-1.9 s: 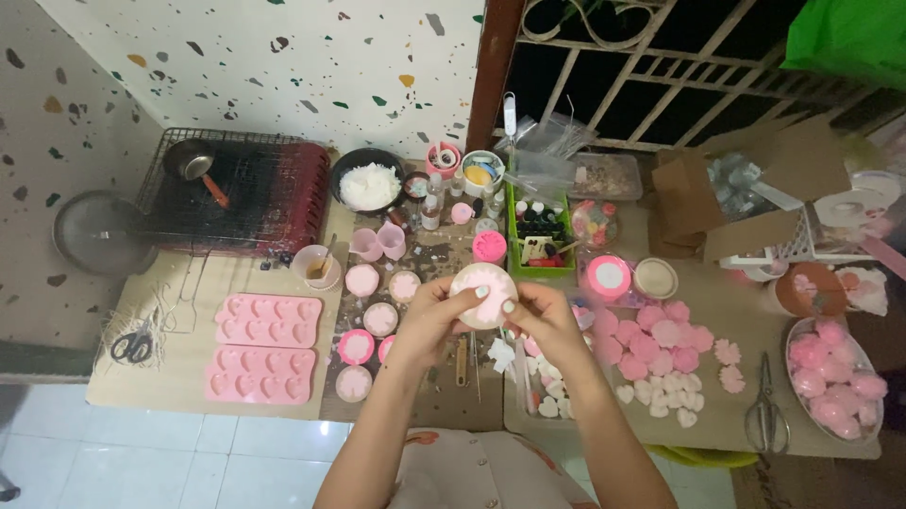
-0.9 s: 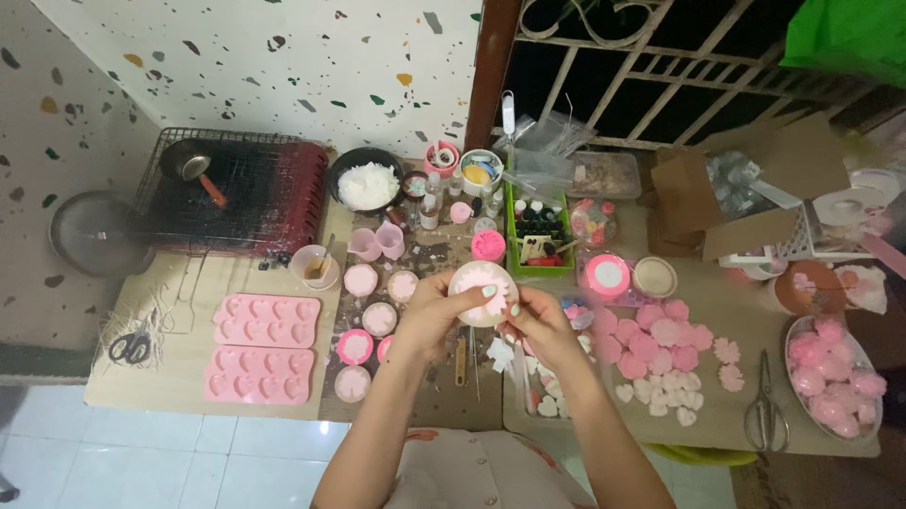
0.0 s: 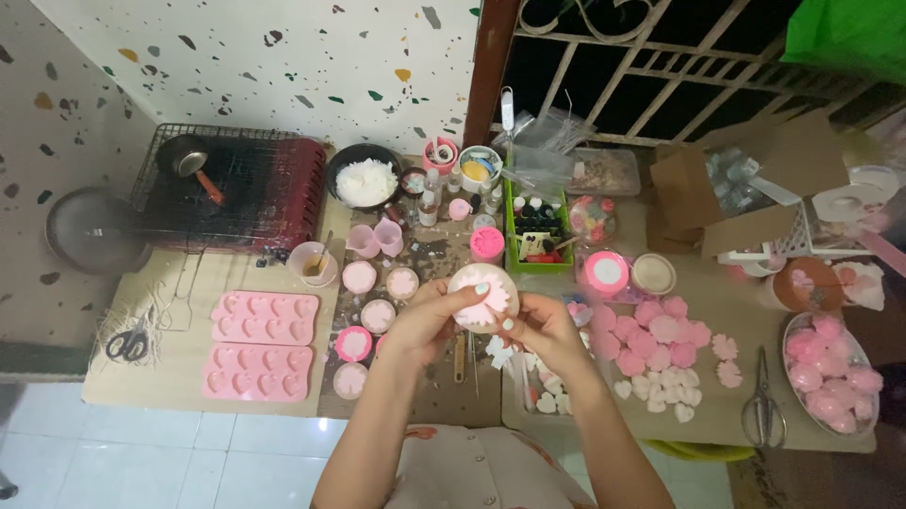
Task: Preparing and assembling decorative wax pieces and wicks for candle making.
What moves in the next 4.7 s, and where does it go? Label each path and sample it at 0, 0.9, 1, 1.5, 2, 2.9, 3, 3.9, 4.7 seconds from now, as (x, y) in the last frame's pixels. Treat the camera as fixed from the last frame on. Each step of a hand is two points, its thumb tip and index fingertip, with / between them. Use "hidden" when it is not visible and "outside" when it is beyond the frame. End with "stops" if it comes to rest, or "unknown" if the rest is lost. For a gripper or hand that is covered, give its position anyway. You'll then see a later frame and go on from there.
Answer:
round beige silicone mold: (483, 297) (498, 301) (498, 303) (499, 306) (502, 312) (496, 311) (471, 298) (449, 262) (455, 253)
pale pink wax flower: (484, 296) (499, 301) (500, 303) (500, 306) (504, 310) (556, 282) (550, 280) (632, 379) (749, 419)
left hand: (477, 288)/(487, 288) (474, 277)/(484, 292) (472, 278)/(485, 292) (472, 279)/(490, 289) (475, 289)/(487, 301) (475, 306)/(485, 308) (465, 301)/(469, 297) (437, 257)/(432, 257) (425, 310)/(424, 312)
right hand: (504, 322)/(497, 315) (480, 329)/(548, 278) (480, 327)/(552, 274) (480, 330)/(549, 274) (488, 334)/(551, 271) (581, 284)/(562, 258) (580, 273)/(536, 265) (662, 380)/(629, 366) (752, 419)/(748, 424)

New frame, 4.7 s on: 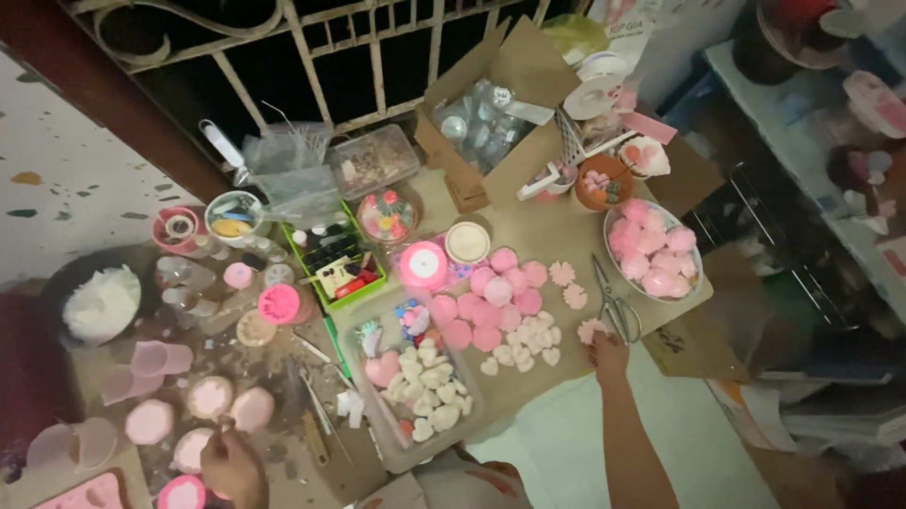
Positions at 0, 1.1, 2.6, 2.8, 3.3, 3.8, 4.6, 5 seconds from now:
pale pink wax flower: (592, 332) (561, 280) (482, 325) stops
round hot-pink mold with wax: (219, 482) (219, 482) (215, 486) (239, 466) (157, 475) (277, 469) (259, 457) (259, 457)
metal stirring spoon: (59, 434) (59, 434) (59, 434) (59, 434) (59, 434) (59, 434) (32, 437) (15, 454)
left hand: (229, 424)/(235, 421) outside (237, 500)/(189, 482) (241, 498)/(193, 473) (132, 491)/(148, 470) outside outside outside
right hand: (595, 330)/(596, 335) (569, 277)/(572, 273) (261, 467)/(266, 458) (246, 472)/(251, 457) (183, 466)/(189, 465) (287, 457)/(297, 455) (14, 447)/(16, 442) outside

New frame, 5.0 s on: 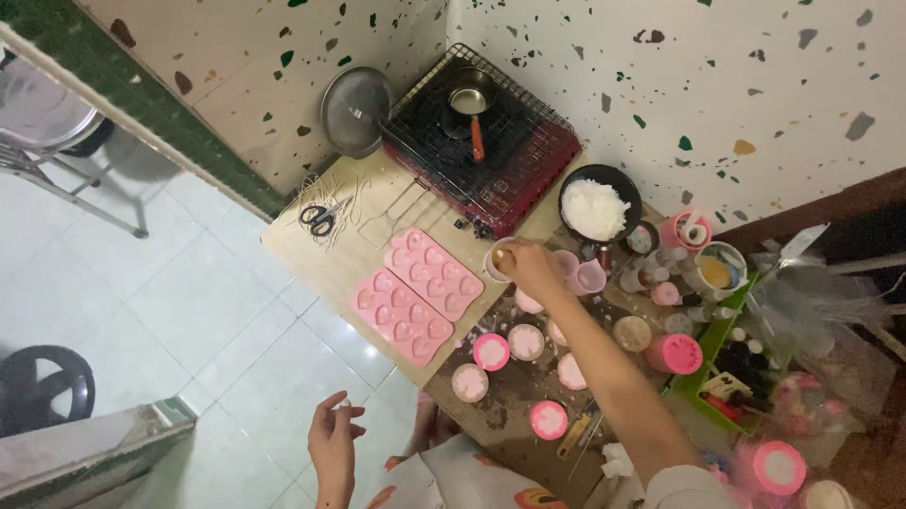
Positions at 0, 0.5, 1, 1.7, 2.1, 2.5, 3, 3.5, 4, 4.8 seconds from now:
metal stirring spoon: (510, 256) (507, 258) (506, 258) (506, 259) (506, 258) (502, 260) (505, 260) (543, 278) stops
thin wooden skewer: (583, 452) (583, 452) (583, 452) (583, 452) (583, 452) (583, 452) (583, 452) (583, 452) (583, 452) (548, 414)
left hand: (345, 405)/(347, 394) (337, 415)/(339, 401) (331, 422)/(333, 408) (327, 425)/(329, 410) (326, 424)/(329, 409) (322, 429)/(324, 413) (320, 428)/(323, 412) (346, 363)/(354, 352) (345, 303)/(351, 295) (364, 273)/(369, 264)
right hand: (506, 255)/(504, 250) (511, 257)/(500, 250) (510, 255)/(506, 250) (509, 259)/(507, 254) (510, 253)/(507, 249) (509, 255)/(505, 248) (514, 256)/(513, 252) (589, 298)/(588, 283) (604, 507)/(611, 508) (529, 414)/(536, 405)

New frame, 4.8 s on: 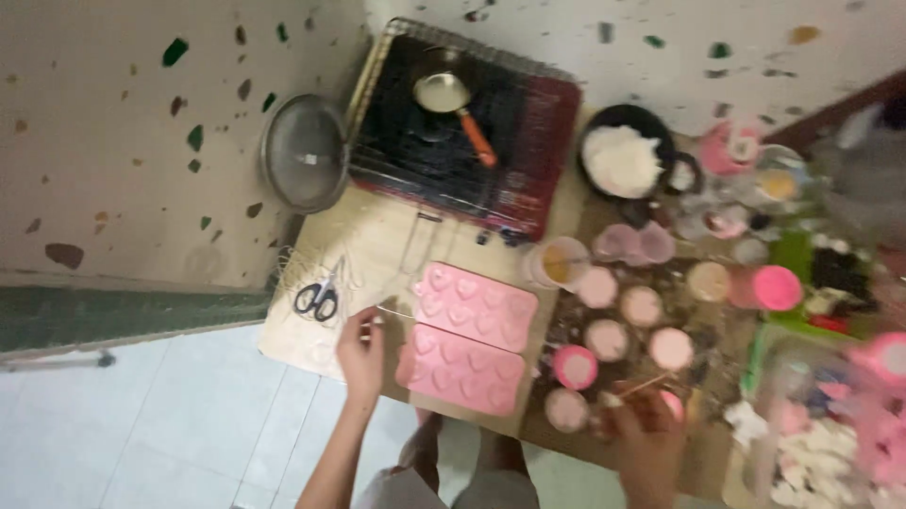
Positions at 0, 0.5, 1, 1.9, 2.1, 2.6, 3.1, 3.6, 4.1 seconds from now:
thin wooden skewer: (636, 389) (504, 316) (488, 305) (480, 299) (484, 297) (479, 295) (480, 294) (465, 312) (492, 308)
left hand: (372, 323)/(372, 309) (400, 301)/(399, 283) stops
right hand: (617, 398)/(620, 385) (474, 309)/(471, 298) (461, 302)/(459, 291) (458, 299)/(456, 287) (460, 298)/(458, 286) (457, 297)/(454, 286) (459, 296)/(458, 286) (467, 301)/(464, 290) (485, 297)/(484, 289)

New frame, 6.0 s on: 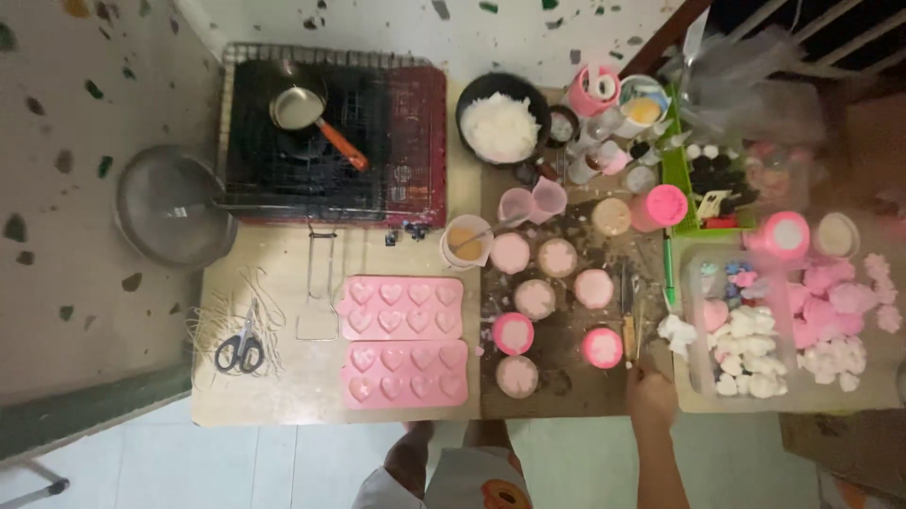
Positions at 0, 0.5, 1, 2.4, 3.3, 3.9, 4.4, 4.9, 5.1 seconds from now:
metal stirring spoon: (486, 232) (486, 232) (473, 233) (465, 239) (462, 235) (474, 223) (474, 224) (467, 216) (467, 219)
right hand: (634, 366)/(638, 367) (529, 227)/(536, 209) (469, 212)/(477, 216) (469, 235)/(468, 227) (458, 238)/(458, 226) (482, 216)/(480, 206) (454, 254)/(468, 233) (449, 254)/(466, 245) (450, 254)/(465, 246)

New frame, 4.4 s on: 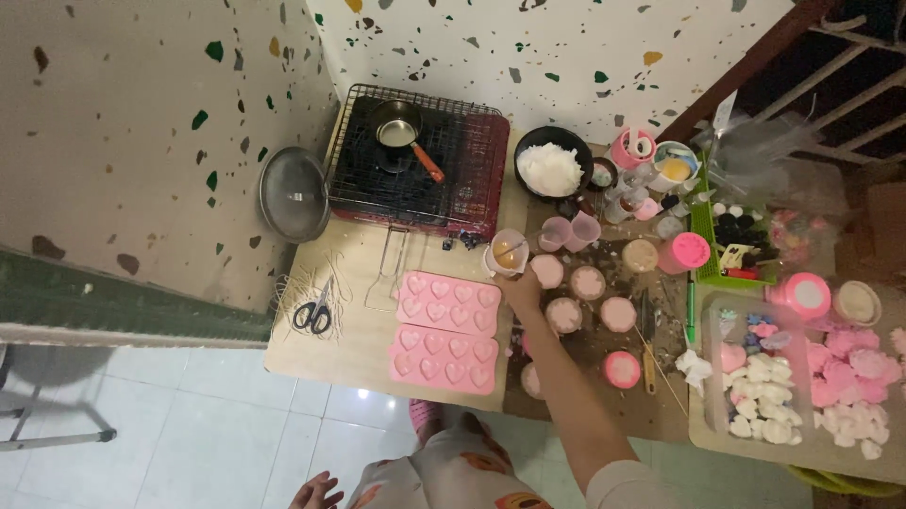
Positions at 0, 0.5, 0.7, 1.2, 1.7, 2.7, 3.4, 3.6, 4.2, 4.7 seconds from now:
round hot-pink mold with wax: (621, 369) (621, 369) (621, 369) (621, 369) (621, 369) (621, 369) (645, 376) (693, 385) (761, 406) (791, 416)
left hand: (325, 469)/(329, 468) (332, 472)/(336, 468) (329, 470)/(334, 466) (330, 465)/(334, 459) (332, 427)/(346, 433) (432, 409)/(437, 404) (644, 378)/(640, 371) (701, 383)/(693, 373) (781, 410)/(780, 394) (805, 418)/(798, 403)
right hand: (495, 270)/(509, 255) (490, 272)/(505, 268) (491, 272)/(505, 268) (496, 271)/(509, 263) (560, 304)/(559, 306) (541, 389)/(581, 366) (640, 403)/(667, 363) (716, 386)/(707, 371) (784, 407)/(762, 406) (821, 423)/(787, 413)

